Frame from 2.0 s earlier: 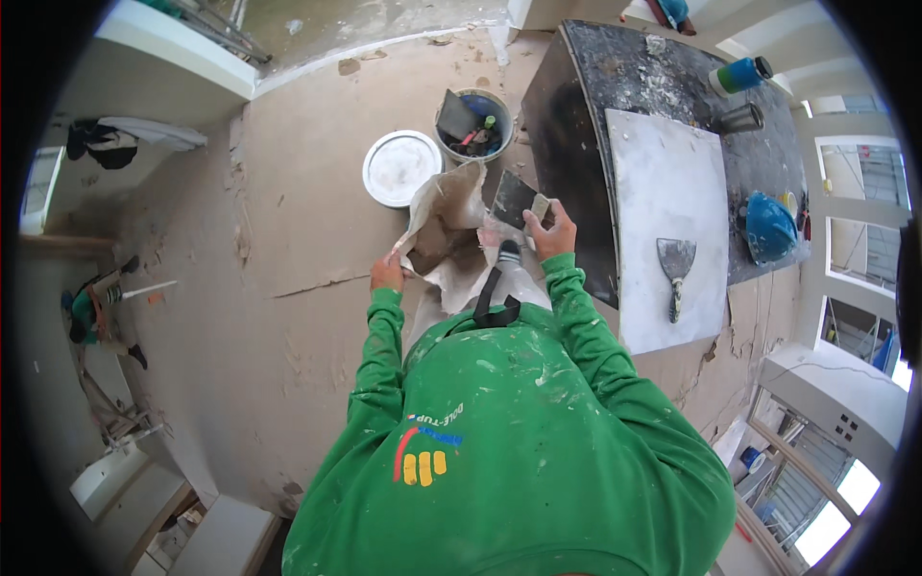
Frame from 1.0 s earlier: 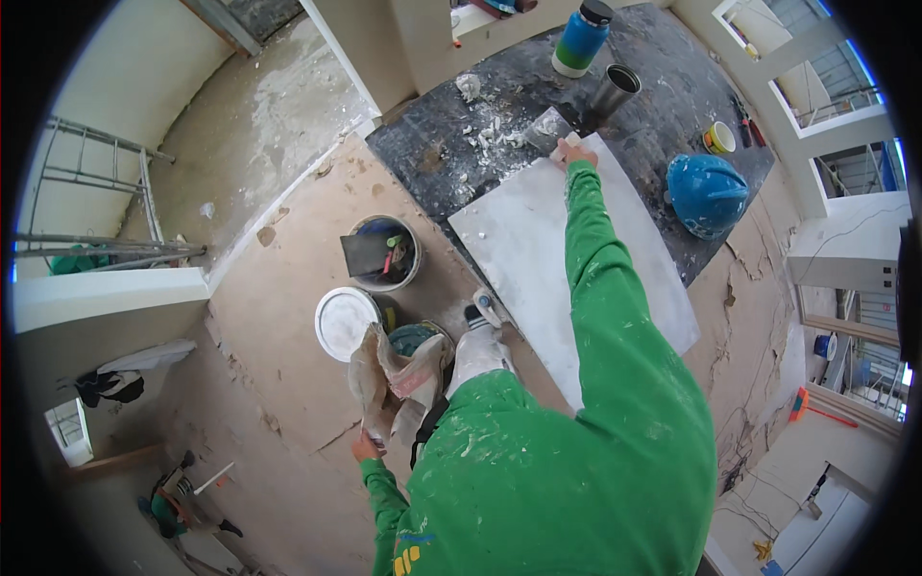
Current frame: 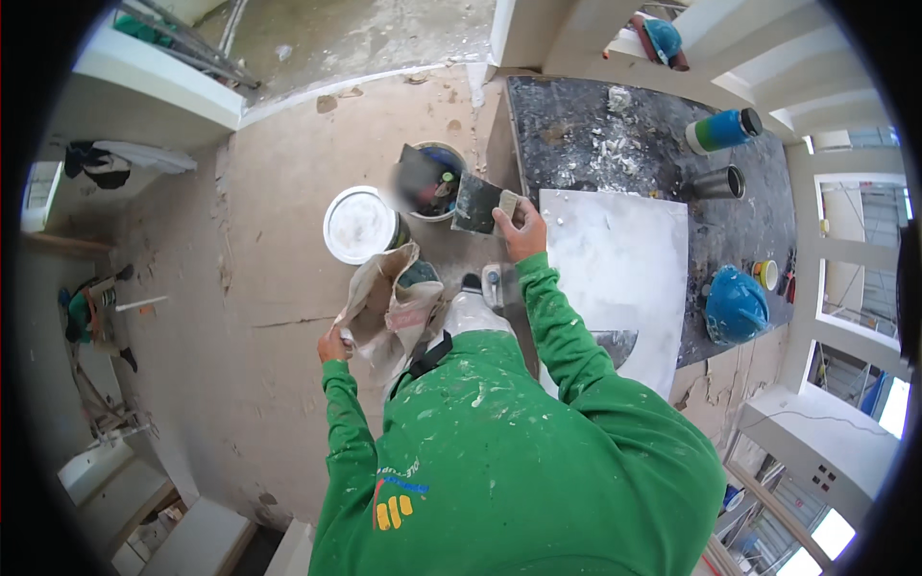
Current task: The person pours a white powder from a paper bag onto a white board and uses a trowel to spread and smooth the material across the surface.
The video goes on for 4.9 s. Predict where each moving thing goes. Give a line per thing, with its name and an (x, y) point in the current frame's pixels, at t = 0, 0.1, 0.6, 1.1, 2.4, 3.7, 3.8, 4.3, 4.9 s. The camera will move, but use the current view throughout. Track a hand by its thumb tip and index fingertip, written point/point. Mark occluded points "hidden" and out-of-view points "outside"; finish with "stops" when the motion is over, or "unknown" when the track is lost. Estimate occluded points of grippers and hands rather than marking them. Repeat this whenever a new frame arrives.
rectangular metal scraper: (484, 206) (586, 165) (648, 118) hidden (412, 332) (570, 270) (594, 256) (623, 178) (621, 158)
white lump of plaster: (619, 99) (619, 99) (619, 99) (623, 103) (360, 305) hidden hidden hidden hidden
left hand: (336, 322)/(347, 328) (336, 329)/(346, 336) (334, 342)/(342, 348) (338, 345)/(344, 348) (336, 317)/(343, 323) (322, 322)/(329, 331) (323, 325)/(329, 332) (326, 344)/(332, 351) (323, 342)/(331, 349)
right hand: (500, 212)/(508, 202) (595, 174)/(598, 169) (631, 114)/(648, 117) (615, 114)/(632, 97) (377, 309)/(379, 286) (592, 250)/(574, 259) (608, 248)/(604, 245) (626, 185)/(622, 172) (628, 168)/(625, 156)

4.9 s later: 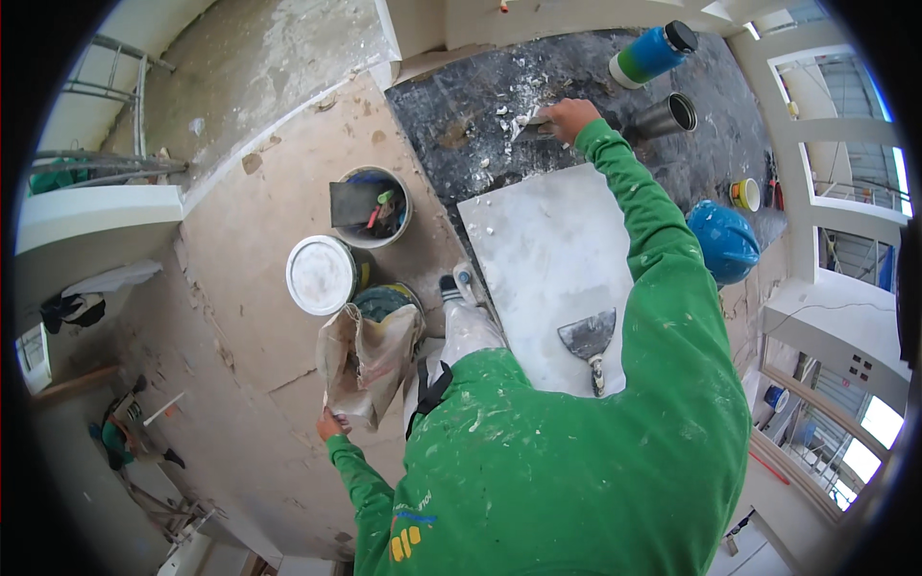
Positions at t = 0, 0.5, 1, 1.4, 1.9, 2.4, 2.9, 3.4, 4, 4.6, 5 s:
beige sack: (367, 363) (371, 365) (372, 365) (374, 364) (377, 364) (378, 366) (377, 361) (379, 359) (376, 356) (371, 341) (369, 335)
rectangular metal scraper: (536, 127) (536, 115) (551, 119) (565, 71) (536, 66) (539, 106) (554, 128) (551, 126) (309, 241) (343, 352) (382, 284)
left hand: (325, 407)/(335, 409) (329, 413)/(340, 413) (334, 414)/(342, 412) (339, 413)/(348, 414) (341, 412)/(348, 411) (340, 410)/(350, 410) (338, 406)/(348, 406) (342, 405)/(354, 407) (341, 396)/(354, 402) (319, 385)/(331, 387) (330, 383)/(341, 385)
right hand: (547, 134)/(540, 121) (543, 119)/(541, 97) (559, 124)/(564, 122) (567, 74)/(572, 75) (543, 73)/(539, 69) (541, 109)/(543, 98) (562, 124)/(571, 117) (558, 118)/(558, 113) (320, 219)/(320, 213) (341, 335)/(334, 328) (390, 284)/(392, 271)

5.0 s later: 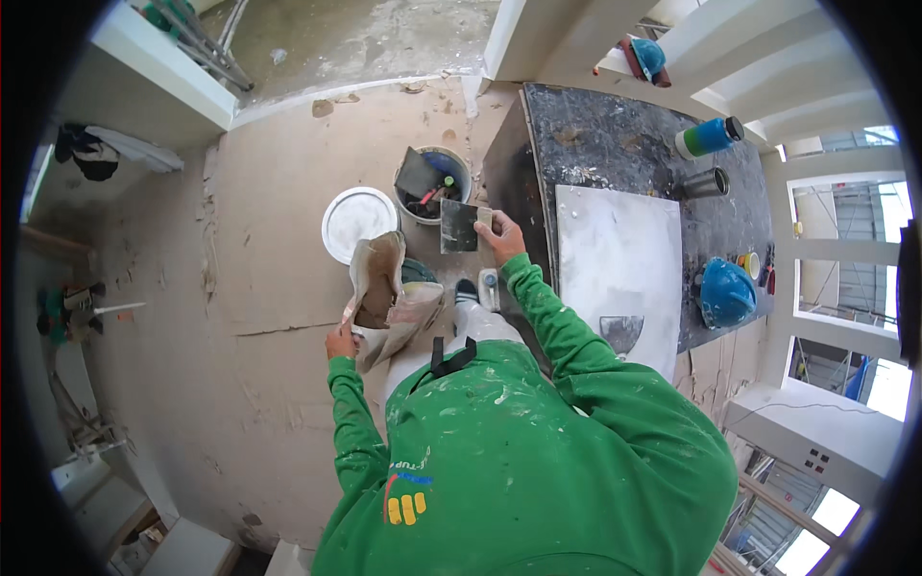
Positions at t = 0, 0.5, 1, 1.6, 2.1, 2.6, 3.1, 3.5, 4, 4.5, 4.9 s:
beige sack: (389, 298) (398, 298) (397, 311) (425, 347) (477, 351) (478, 359) stops
rectangular metal scraper: (464, 226) (519, 362) (422, 372) (451, 423) (471, 450) (486, 470) (543, 432) (488, 361) (525, 408) (604, 432) (659, 429)
wide putty knife with handle: (621, 336) (621, 336) (621, 336) (621, 336) (621, 336) (621, 336) (621, 336) (621, 336) (647, 347) (584, 413) (554, 427)
left hand: (346, 321)/(354, 329) (369, 329)/(370, 328) (369, 357)/(369, 360) (385, 381)/(385, 387) (456, 356)/(447, 354) (384, 376)/(376, 372) (486, 450)/(490, 432) (467, 372)/(470, 360) (512, 427)/(508, 408) (594, 424)/(603, 418) (571, 444)/(567, 434)
right hand: (475, 227)/(477, 219) (527, 367)/(534, 360) (410, 339)/(435, 341) (459, 393)/(459, 388) (494, 390)/(493, 392) (511, 462)/(504, 463) (535, 453)/(539, 446) (579, 390)/(596, 387) (623, 378)/(636, 374) (577, 457)/(595, 431) (661, 438)/(656, 431)

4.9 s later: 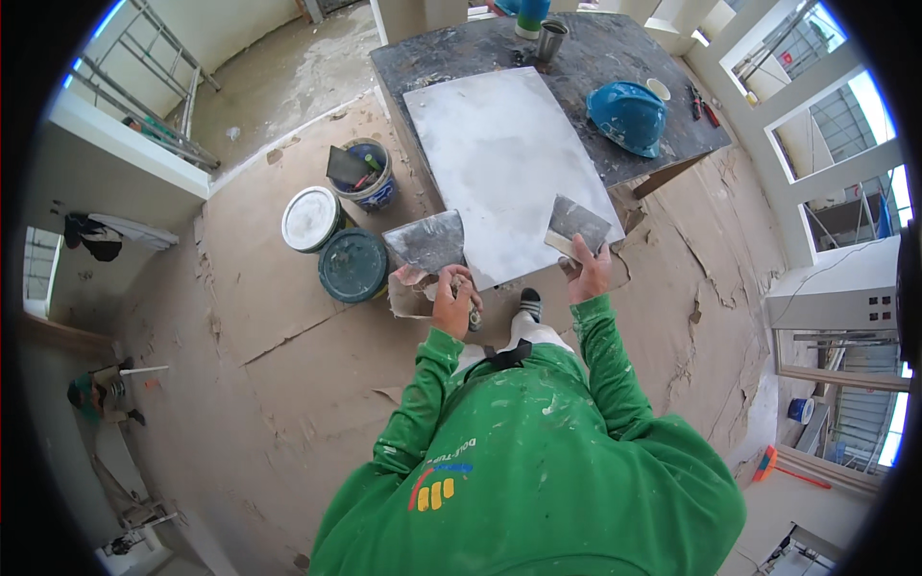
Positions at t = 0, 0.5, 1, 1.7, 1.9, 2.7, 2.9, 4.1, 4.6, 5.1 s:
rectangular metal scraper: (578, 228) (624, 152) (630, 138) (532, 156) (536, 99) (605, 122) (589, 134) (585, 181) (556, 201) (566, 187)
wide putty knife with handle: (434, 252) (576, 195) (613, 154) (514, 134) (503, 150) (549, 171) (573, 160) (449, 240) (410, 298) (402, 315)
left hand: (472, 277)/(466, 269) (558, 222)/(573, 223) (603, 181)/(612, 175) (541, 186)/(529, 169) (515, 193)/(507, 189) (534, 206)/(537, 212) (555, 192)/(557, 202) (464, 266)/(458, 269) (431, 318)/(427, 323) (425, 335)/(422, 342)
right hand: (585, 235)/(581, 235) (643, 173)/(627, 151) (641, 158)/(625, 136) (551, 177)/(532, 137) (547, 126)/(534, 90) (588, 111)/(583, 128) (577, 118)/(571, 139) (586, 188)/(577, 177) (569, 211)/(550, 193) (583, 194)/(556, 179)

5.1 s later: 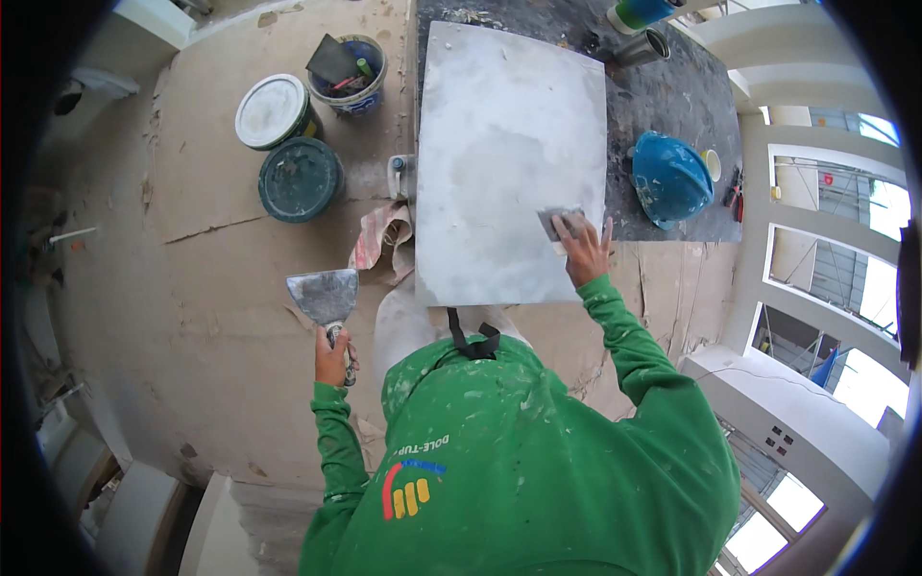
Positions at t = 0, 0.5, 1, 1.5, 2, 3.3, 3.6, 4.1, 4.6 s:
rectangular metal scraper: (562, 226) (537, 96) (492, 281) (500, 128) (449, 102) (574, 247) (562, 254) (584, 41) (570, 178)
wide putty knife with handle: (326, 304) (287, 300) (280, 305) (269, 322) (273, 313) (331, 313) (326, 248) (329, 304) (376, 283)
left hand: (344, 330)/(340, 334) (311, 325)/(309, 326) (304, 327)/(303, 331) (292, 340)/(291, 344) (296, 336)/(293, 339) (356, 335)/(354, 341) (348, 285)/(343, 292) (357, 331)/(353, 339) (401, 311)/(394, 317)
right hand: (574, 242)/(557, 215) (552, 119)/(540, 94) (510, 286)/(485, 269) (514, 152)/(496, 123) (459, 113)/(450, 93) (581, 263)/(575, 236) (571, 269)/(566, 243) (599, 57)/(591, 40) (585, 190)/(571, 164)

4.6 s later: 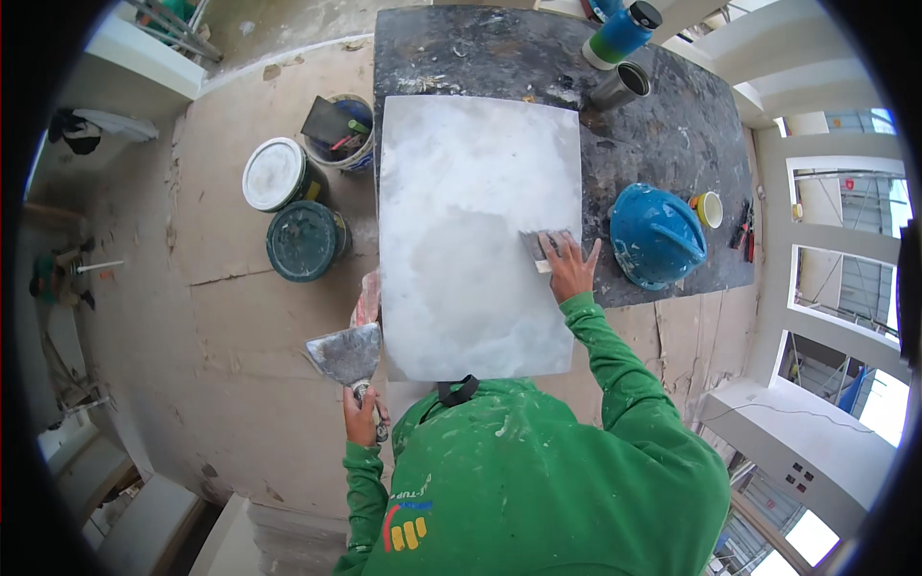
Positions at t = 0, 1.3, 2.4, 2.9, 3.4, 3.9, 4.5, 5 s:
rectangular metal scraper: (545, 248) (548, 105) (331, 352) (310, 447) (351, 437) (394, 423) (445, 404) (594, 397)
wide putty knife with handle: (349, 360) (295, 368) (298, 454) (332, 477) (349, 473) (354, 457) (395, 446) (500, 403)
left hand: (369, 387)/(365, 390) (321, 395)/(322, 399) (327, 469)/(328, 468) (345, 501)/(348, 491) (349, 496)/(354, 493) (347, 478)/(354, 474) (394, 470)/(393, 460) (494, 434)/(486, 418)
right hand: (562, 259)/(545, 234) (561, 121)/(553, 102) (358, 356)/(332, 363) (295, 450)/(300, 426) (341, 418)/(342, 438) (360, 402)/(363, 410) (443, 422)/(435, 407) (595, 405)/(604, 401)

